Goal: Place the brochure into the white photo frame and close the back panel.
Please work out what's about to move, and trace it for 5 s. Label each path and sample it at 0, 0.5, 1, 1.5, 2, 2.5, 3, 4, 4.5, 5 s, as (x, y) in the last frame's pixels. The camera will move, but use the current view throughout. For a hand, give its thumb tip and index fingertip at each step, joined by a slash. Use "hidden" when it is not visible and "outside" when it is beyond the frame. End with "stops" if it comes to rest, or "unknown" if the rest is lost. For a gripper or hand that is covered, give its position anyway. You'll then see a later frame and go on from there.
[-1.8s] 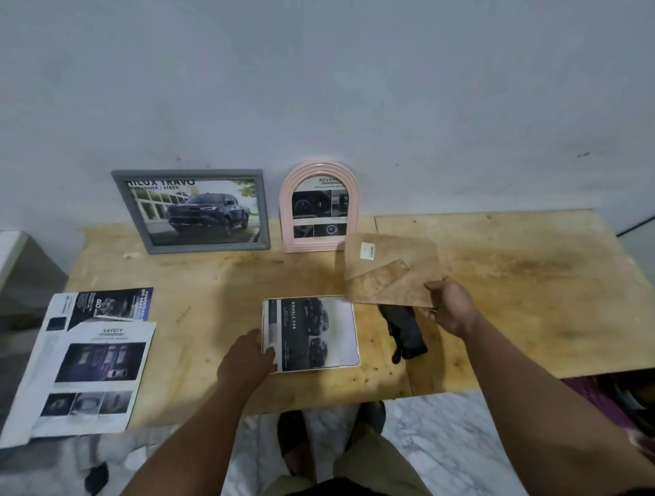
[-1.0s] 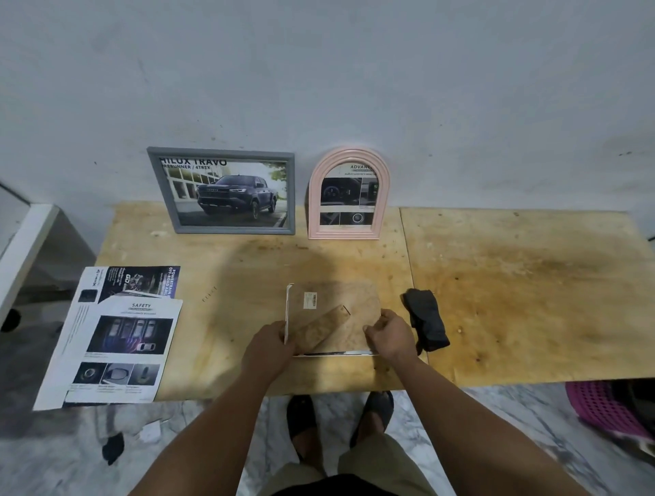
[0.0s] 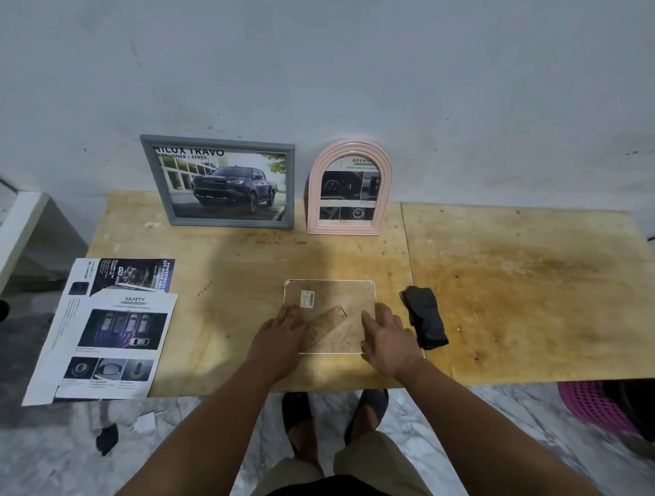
left hand: (292, 346)/(304, 324) (311, 321)/(306, 298) (312, 326)/(306, 294) (316, 326)/(307, 292) (315, 324)/(306, 292) (294, 341)/(291, 314) (289, 336)/(292, 312) (286, 373)/(291, 338) (297, 361)/(294, 336) (314, 367)/(306, 334)
right hand: (364, 342)/(367, 313) (364, 343)/(362, 309) (361, 346)/(362, 309) (326, 318)/(344, 288) (365, 307)/(360, 288) (368, 343)/(373, 310) (371, 337)/(372, 303) (331, 357)/(315, 321) (333, 341)/(324, 318) (424, 309)/(437, 300)

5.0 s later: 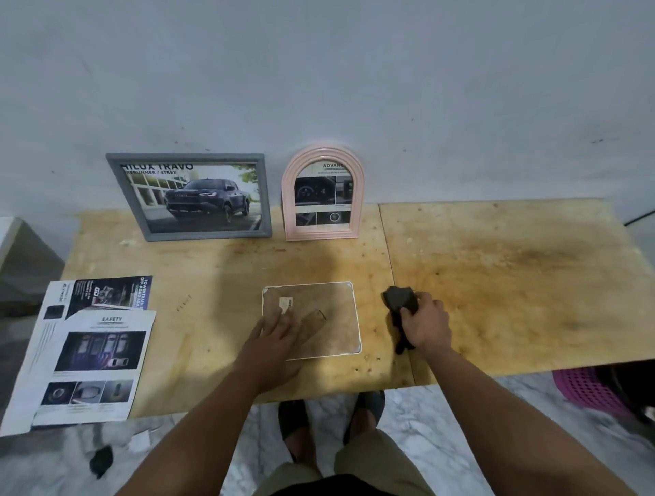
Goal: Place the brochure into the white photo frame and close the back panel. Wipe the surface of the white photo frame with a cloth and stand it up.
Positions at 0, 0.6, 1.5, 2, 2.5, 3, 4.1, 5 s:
white photo frame: (311, 320) (311, 319) (315, 307) (301, 307) (301, 318) (307, 314) stops
brown back panel: (311, 320) (312, 319) (316, 304) hidden hidden hidden hidden hidden
black cloth: (401, 312) (404, 315) (430, 305) (410, 315) (390, 342) (330, 303) (280, 293) (288, 276)
left hand: (295, 375)/(288, 342) (310, 364)/(300, 332) (317, 345)/(322, 313) (272, 303)/(282, 302) (277, 323)/(282, 326) (294, 367)/(272, 328) (288, 362)/(268, 311) (289, 362)/(267, 311)
right hand: (403, 309)/(417, 299) (401, 312)/(404, 311) (424, 294)/(409, 301) (405, 308)/(395, 305) (387, 336)/(383, 329) (335, 297)/(334, 293) (285, 294)/(287, 299) (295, 288)/(292, 279)

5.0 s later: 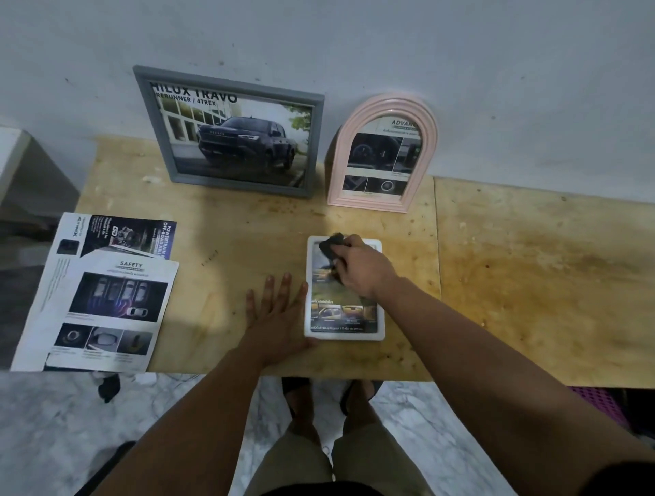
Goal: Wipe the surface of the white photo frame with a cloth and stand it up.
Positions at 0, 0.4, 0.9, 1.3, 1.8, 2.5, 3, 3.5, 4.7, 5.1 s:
black cloth: (333, 248) (321, 312) (345, 258) (341, 321) (360, 268) (363, 272) (340, 317) (359, 267) (323, 316) (330, 262)
right hand: (337, 262)/(331, 250) (335, 325)/(322, 315) (351, 272)/(343, 261) (352, 329)/(340, 320) (367, 279)/(360, 268) (371, 299)/(364, 274) (349, 337)/(343, 323) (367, 284)/(365, 270) (340, 326)/(324, 321) (333, 285)/(329, 268)

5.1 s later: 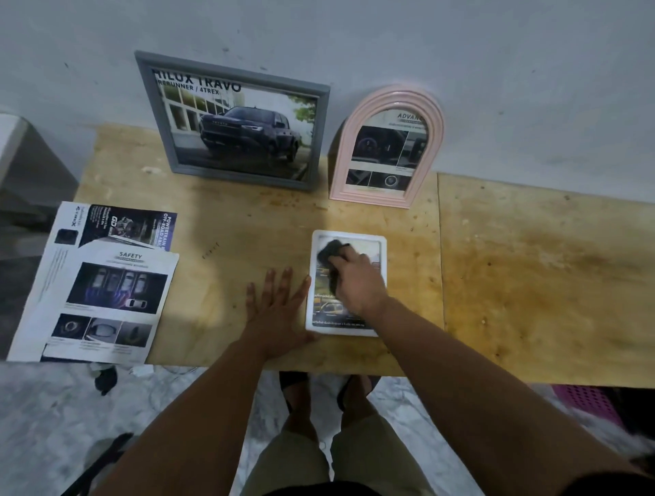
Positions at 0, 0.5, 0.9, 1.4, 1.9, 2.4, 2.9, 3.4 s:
white photo frame: (347, 283) (348, 285) (349, 286) (351, 285) (363, 290) (363, 294) (474, 239) (519, 168)
black cloth: (332, 257) (364, 319) (475, 296) (460, 307) (473, 328) (476, 314) stops
left hand: (321, 334)/(303, 275) (320, 335)/(304, 276) (324, 312)/(303, 269) (345, 329)/(304, 287) (346, 308)/(336, 285) (355, 284)/(323, 286) (464, 240)/(452, 234) (529, 172)/(481, 164)
right hand: (335, 279)/(331, 262) (382, 319)/(363, 314) (505, 305)/(493, 291) (486, 309)/(490, 296) (462, 290)/(460, 291) (396, 309)/(385, 298) (494, 262)/(498, 250) (531, 191)/(540, 182)

